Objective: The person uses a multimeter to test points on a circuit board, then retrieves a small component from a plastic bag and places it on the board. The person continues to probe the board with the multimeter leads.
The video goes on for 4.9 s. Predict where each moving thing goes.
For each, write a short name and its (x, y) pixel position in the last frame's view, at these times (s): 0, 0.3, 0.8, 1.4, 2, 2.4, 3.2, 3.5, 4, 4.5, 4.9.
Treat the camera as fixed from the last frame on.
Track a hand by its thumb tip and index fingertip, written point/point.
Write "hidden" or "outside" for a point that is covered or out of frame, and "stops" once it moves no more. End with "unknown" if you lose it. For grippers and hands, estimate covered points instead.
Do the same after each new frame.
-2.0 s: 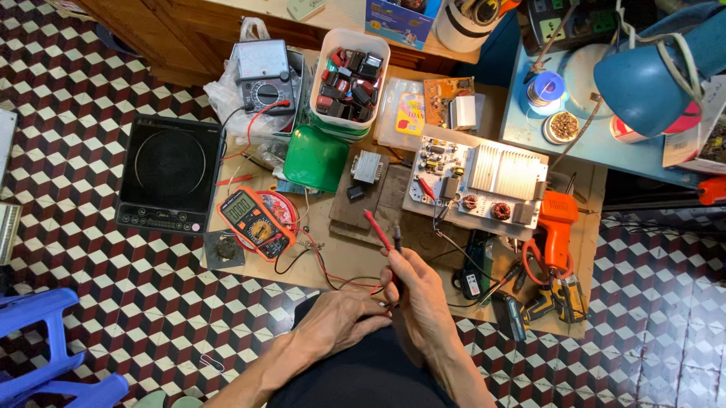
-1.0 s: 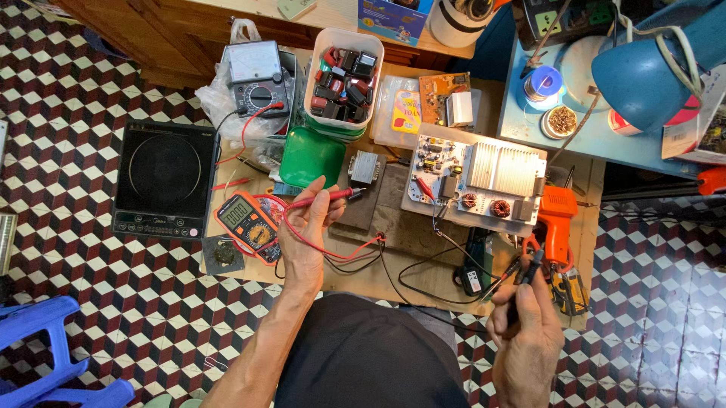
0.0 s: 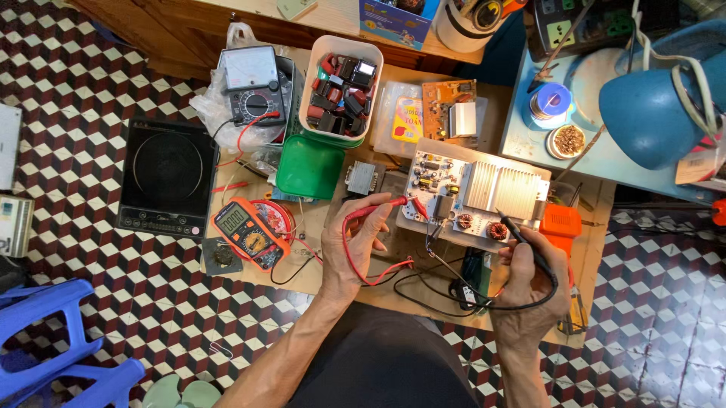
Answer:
red multimeter probe: (380, 206) (394, 189) (406, 190) (404, 183) (404, 184) (403, 185) (400, 185) (403, 185) (413, 182) (414, 182) (423, 181)
black multimeter probe: (516, 232) (515, 196) (480, 183) (471, 175) (470, 175) (470, 175) (468, 174) (469, 176) (469, 177) (469, 178) (478, 177)
left hand: (383, 211)/(385, 197) (396, 192)/(395, 183) (412, 194)/(408, 183) (407, 187)/(405, 177) (409, 187)/(405, 177) (407, 187)/(404, 178) (406, 188)/(403, 179) (409, 187)/(406, 179) (422, 185)/(418, 175) (426, 185)/(423, 176) (435, 183)/(432, 171)
right hand: (525, 246)/(527, 230) (529, 210)/(527, 200) (490, 184)/(483, 183) (481, 170)/(475, 173) (482, 171)/(477, 175) (482, 171)/(476, 176) (480, 169)/(475, 174) (479, 171)/(476, 177) (481, 172)/(478, 177) (482, 172)/(478, 177) (490, 169)/(485, 172)

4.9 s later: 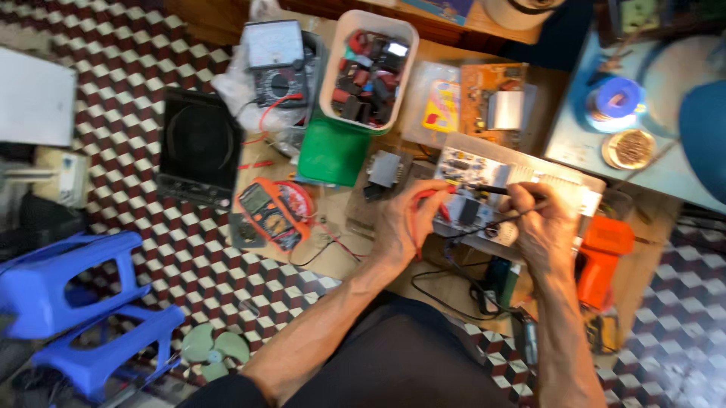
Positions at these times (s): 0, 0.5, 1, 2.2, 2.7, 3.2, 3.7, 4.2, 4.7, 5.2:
red multimeter probe: (434, 192) (417, 186) (416, 186) (413, 185) stops
black multimeter probe: (499, 190) (480, 185) (478, 184) stops
left hand: (447, 196)/(446, 181) (428, 192)/(425, 177) (427, 191)/(426, 177) (420, 191)/(423, 180) (421, 189)/(423, 180) stops
right hand: (514, 184)/(509, 184) (493, 181)/(492, 185) (492, 180)/(492, 185) (489, 178)/(489, 182) stops

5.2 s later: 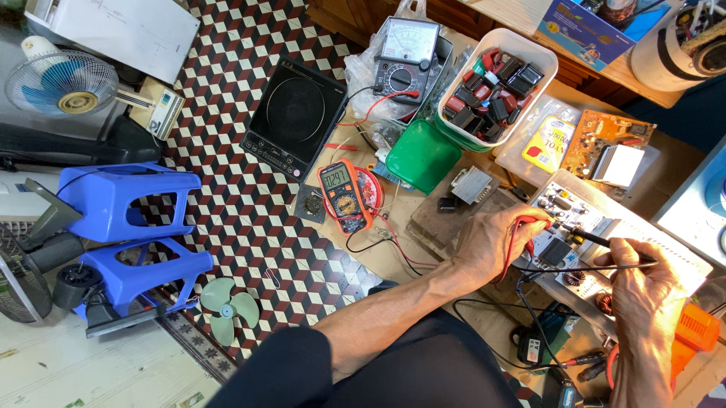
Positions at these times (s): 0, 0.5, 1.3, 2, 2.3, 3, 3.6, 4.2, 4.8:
red multimeter probe: (533, 219) (531, 218) (536, 242) (534, 241) (536, 243) (536, 245) (538, 246) stops
black multimeter probe: (597, 239) (595, 238) (603, 260) stops
left hand: (543, 226)/(546, 219) (542, 226)/(545, 217) (547, 247)/(546, 233) (546, 247)/(544, 233) (547, 249)/(545, 235) (549, 252)/(547, 238) (553, 254)/(551, 240) stops
right hand: (617, 239)/(612, 244) (616, 240)/(610, 244) (623, 263)/(617, 264) (629, 263)/(618, 263) stops

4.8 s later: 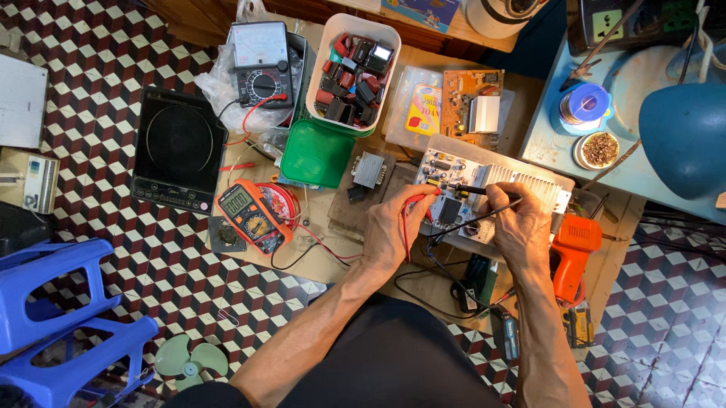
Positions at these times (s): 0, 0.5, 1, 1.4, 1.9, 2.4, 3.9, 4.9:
red multimeter probe: (421, 196) (423, 200) (427, 201) (429, 201) (426, 202) (428, 203) (429, 210) (430, 212)
left hand: (432, 200)/(432, 187) (434, 204)/(433, 193) (437, 201)/(436, 189) (439, 204)/(438, 190) (436, 203)/(435, 190) (439, 205)/(441, 194) (440, 213)/(440, 197) (438, 211)/(438, 196)

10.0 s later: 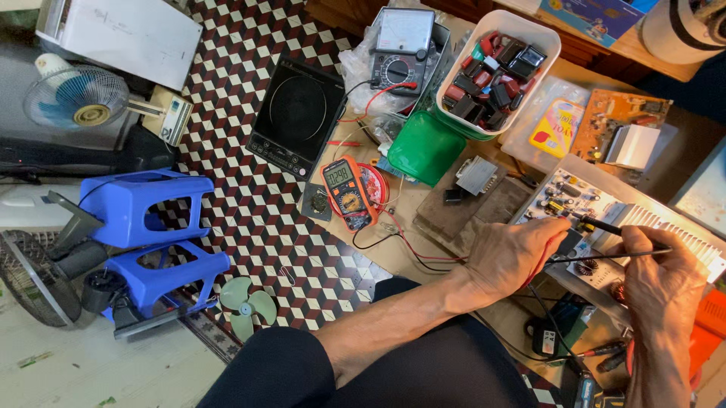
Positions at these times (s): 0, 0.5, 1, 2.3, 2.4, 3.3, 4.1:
red multimeter probe: (555, 238) (561, 235) (564, 233) (549, 238) (550, 235) (544, 228) (543, 228)
left hand: (565, 240)/(567, 225) (567, 235)/(568, 223) (568, 235)/(568, 225) (555, 248)/(565, 228) (554, 244)/(562, 226) (549, 237)/(554, 218) (551, 235)/(555, 218)

